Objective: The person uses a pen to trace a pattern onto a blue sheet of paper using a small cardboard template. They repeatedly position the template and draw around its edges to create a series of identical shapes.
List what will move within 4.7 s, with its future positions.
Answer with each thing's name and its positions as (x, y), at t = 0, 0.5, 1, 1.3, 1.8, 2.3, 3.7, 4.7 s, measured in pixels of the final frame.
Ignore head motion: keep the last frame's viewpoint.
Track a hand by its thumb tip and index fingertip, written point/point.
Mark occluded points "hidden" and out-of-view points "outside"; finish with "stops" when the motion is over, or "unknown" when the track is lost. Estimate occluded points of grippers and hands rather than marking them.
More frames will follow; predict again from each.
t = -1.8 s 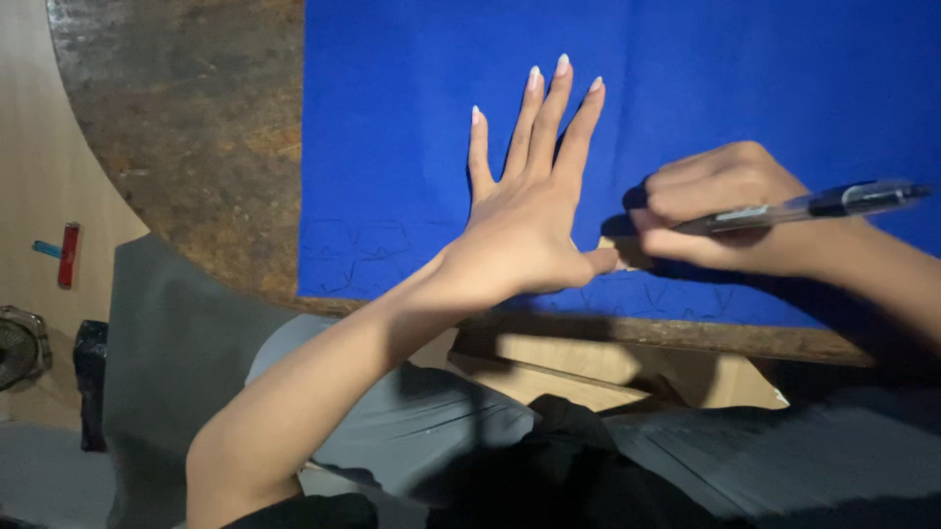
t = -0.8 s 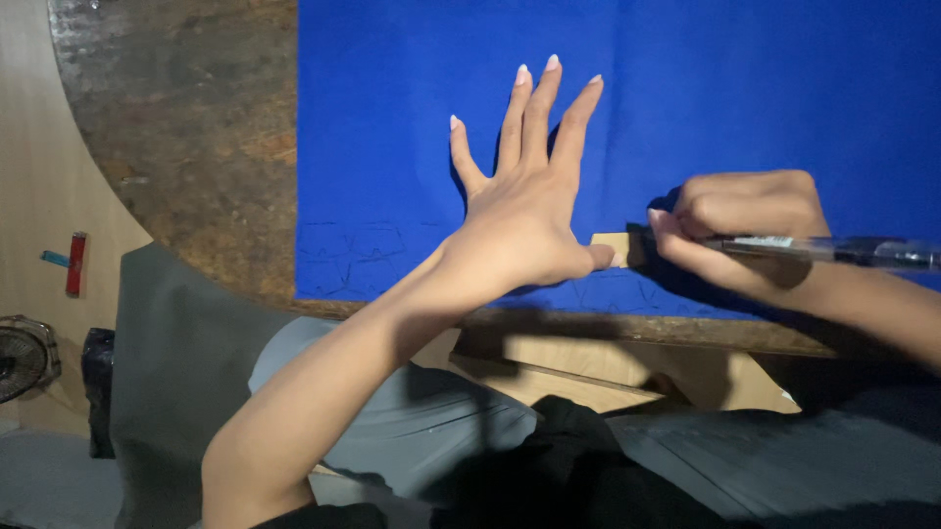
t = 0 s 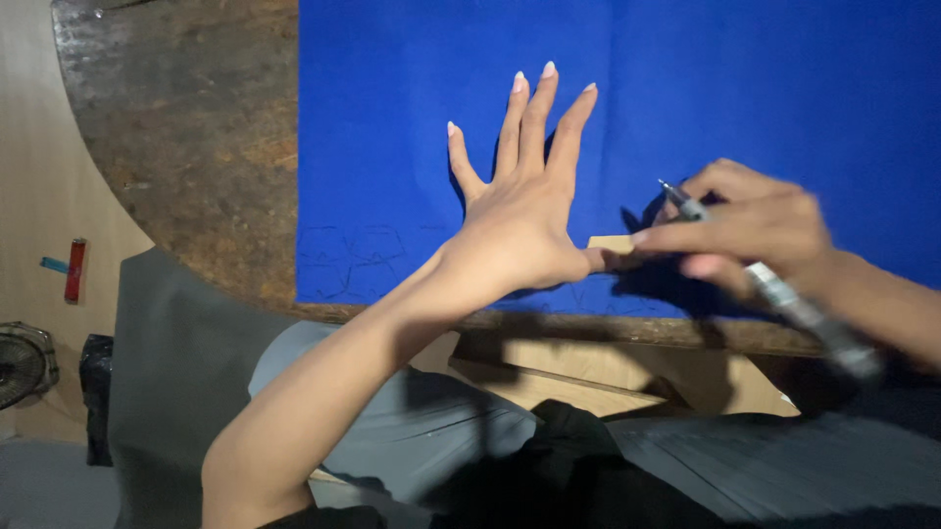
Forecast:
clear and black pen: (765, 279) (719, 304) (791, 280) (782, 287) (773, 297) (782, 296) (756, 309) (812, 242)
left hand: (612, 262)/(587, 89) (621, 256)/(602, 82) (616, 255)/(611, 76) (612, 254)/(613, 78) (617, 253)/(607, 72) (611, 254)/(603, 73) (618, 252)/(610, 79) (619, 255)/(609, 80)
right hand: (692, 258)/(646, 240) (636, 278)/(643, 259) (678, 277)/(687, 246) (646, 262)/(692, 286) (649, 277)/(691, 287) (661, 254)/(711, 283) (635, 265)/(703, 290) (701, 237)/(682, 214)

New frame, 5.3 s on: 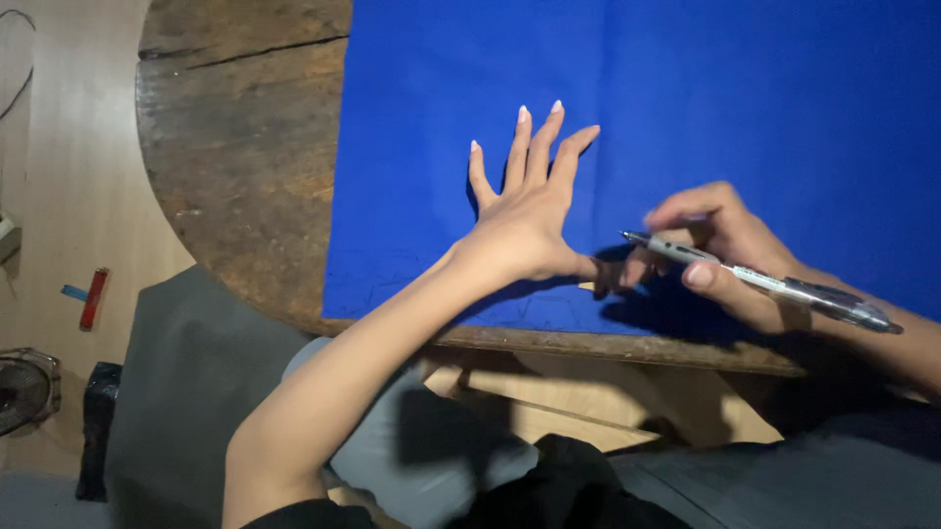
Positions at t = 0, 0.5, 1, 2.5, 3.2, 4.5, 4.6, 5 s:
clear and black pen: (753, 278) (690, 300) (681, 317) (728, 327) (635, 222) (661, 216) (664, 212) (666, 207)
left hand: (603, 279)/(594, 131) (607, 273)/(598, 133) (602, 273)/(601, 136) (624, 343)/(611, 292) (628, 322)/(605, 299) (615, 315)/(605, 289) (620, 305)/(608, 284) (617, 313)/(610, 284)
right hand: (674, 277)/(644, 237) (589, 288)/(628, 312) (587, 287)/(634, 306) (649, 294)/(641, 274) (565, 255)/(621, 257) (579, 241)/(630, 251) (582, 231)/(636, 238) (584, 235)/(630, 245)

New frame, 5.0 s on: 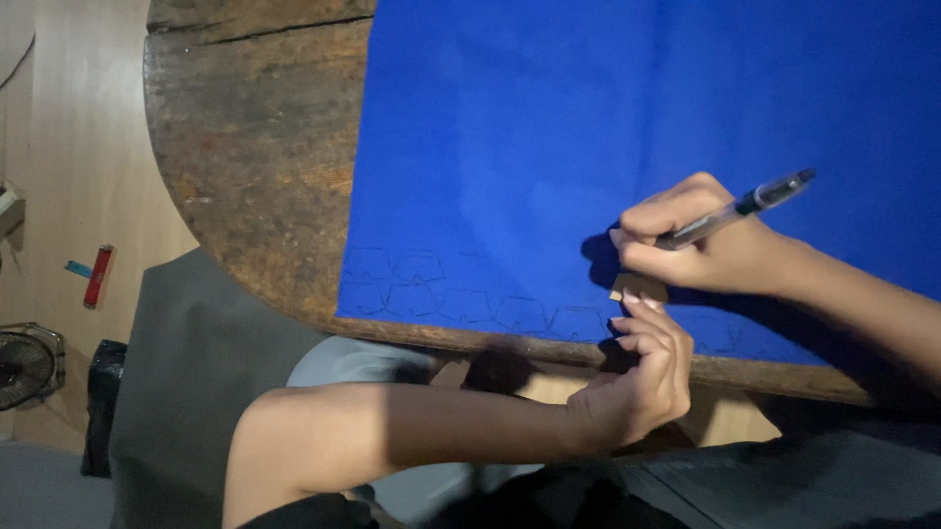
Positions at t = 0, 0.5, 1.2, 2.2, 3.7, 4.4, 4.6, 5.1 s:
clear and black pen: (710, 223) (707, 227) (695, 222) (745, 269) (724, 282) (718, 275) (723, 263) (778, 224)
small cardboard template: (638, 288) (638, 288) (638, 288) (645, 273) (616, 281) (584, 289) (575, 284) (589, 283)
left hand: (648, 333)/(640, 300) (650, 322)/(639, 299) (652, 324)/(637, 300) (583, 236)/(587, 242) (594, 240)/(577, 238) (582, 286)/(570, 248) (576, 286)/(572, 245) (588, 280)/(581, 268)
right hand: (616, 247)/(667, 262) (618, 254)/(683, 260) (619, 190)/(615, 180) (668, 250)/(639, 250) (615, 291)/(620, 274) (612, 284)/(611, 274) (625, 267)/(622, 258) (671, 208)/(674, 204)

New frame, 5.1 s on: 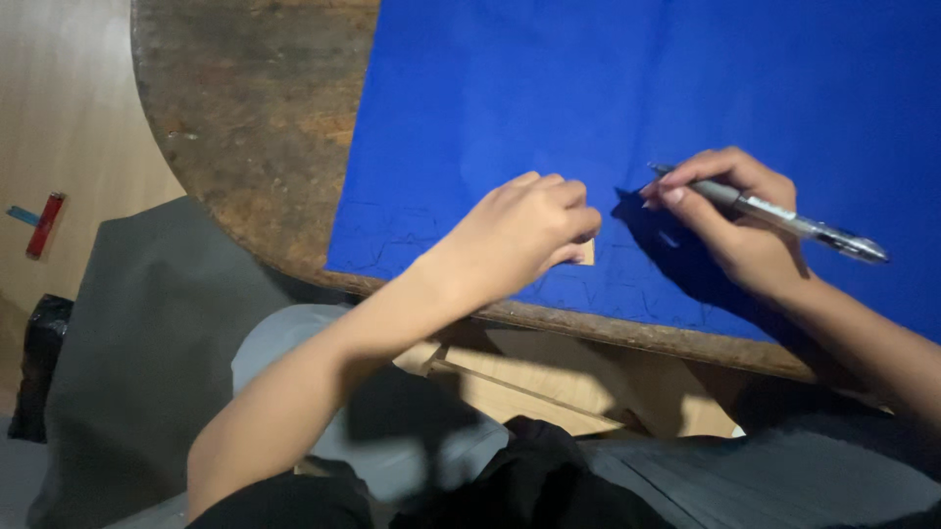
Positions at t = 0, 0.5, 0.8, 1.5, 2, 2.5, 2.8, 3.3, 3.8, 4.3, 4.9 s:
clear and black pen: (762, 210) (791, 191) (786, 165) (688, 229) (685, 234) (690, 175) (693, 175) (734, 234) (772, 185) (715, 234) (711, 246)
small cardboard template: (582, 253) (551, 240) (530, 224) (546, 229) stops
left hand: (578, 254)/(573, 241) (567, 251)/(598, 220) (543, 230)/(595, 193) (560, 280)/(605, 176) (559, 283)/(605, 175) (578, 297)/(600, 193) (583, 308)/(603, 201) (588, 286)/(640, 186) (537, 268)/(593, 181) stops
right hand: (665, 189)/(668, 185) (690, 162)/(711, 157) (669, 152)/(697, 156) (577, 232)/(643, 245) (578, 233)/(642, 247) (599, 214)/(646, 216) (612, 210)/(652, 209) (639, 221)/(696, 246) (673, 164)/(705, 194) (605, 246)/(675, 251) (603, 249)/(674, 254)

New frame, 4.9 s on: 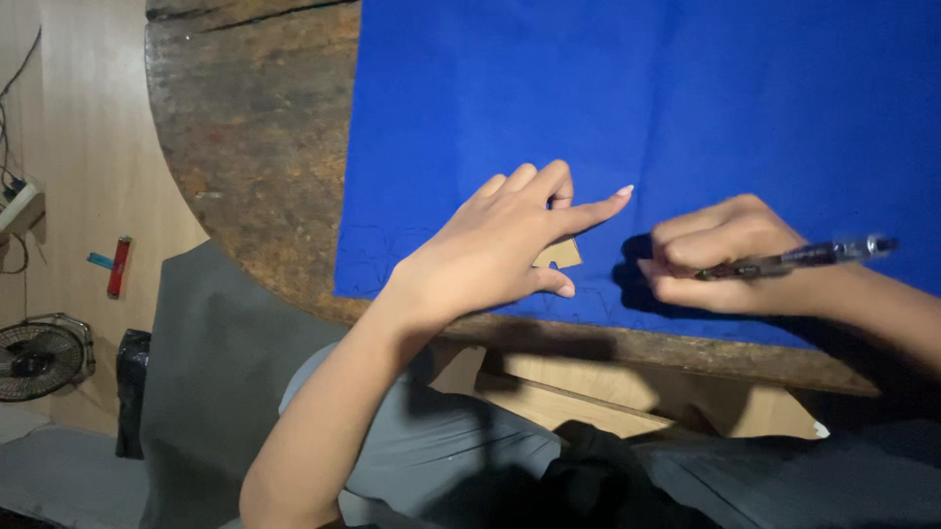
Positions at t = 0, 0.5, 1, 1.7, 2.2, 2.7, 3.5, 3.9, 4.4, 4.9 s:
clear and black pen: (765, 264) (809, 156) (769, 245) (724, 326) (718, 275) (746, 170) (727, 286) (784, 238) (764, 286) (753, 301)
small cardboard template: (559, 254) (537, 203) hidden hidden hidden hidden hidden hidden hidden hidden
large blue sheet: (653, 163) (637, 134) (632, 140) (632, 197) (625, 182) (632, 158) (639, 174) (628, 191) stops
left hand: (566, 288)/(626, 194) (567, 263)/(608, 142) (564, 253)/(596, 215) (594, 282)/(616, 234) (576, 286)/(609, 181) (597, 281)/(599, 175) (592, 315)/(611, 191) (596, 323)/(613, 205) (592, 331)/(626, 217) (597, 332)/(624, 215)
right hand: (638, 272)/(721, 274) (715, 156)/(670, 161) (690, 304)/(645, 244) (668, 375)/(631, 319) (661, 309)/(625, 247) (682, 227)/(649, 151) (676, 349)/(624, 267) (691, 224)/(696, 211) (634, 296)/(710, 300) (629, 306)/(701, 311)

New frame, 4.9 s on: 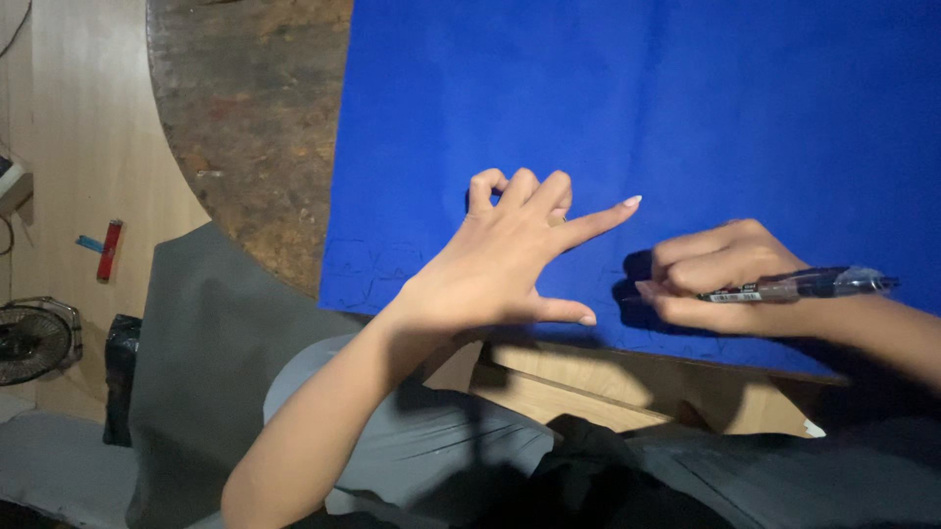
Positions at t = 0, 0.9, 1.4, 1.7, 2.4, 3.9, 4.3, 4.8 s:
clear and black pen: (765, 289) (772, 320) (766, 327) (768, 326) (814, 285) (811, 295) (802, 285) (777, 233)
right hand: (638, 294)/(711, 300) (649, 290)/(717, 318) (650, 298)/(714, 320) (651, 294)/(720, 318) (682, 285)/(757, 308) (675, 286)/(757, 298) (671, 284)/(742, 302) (653, 218)/(699, 246)

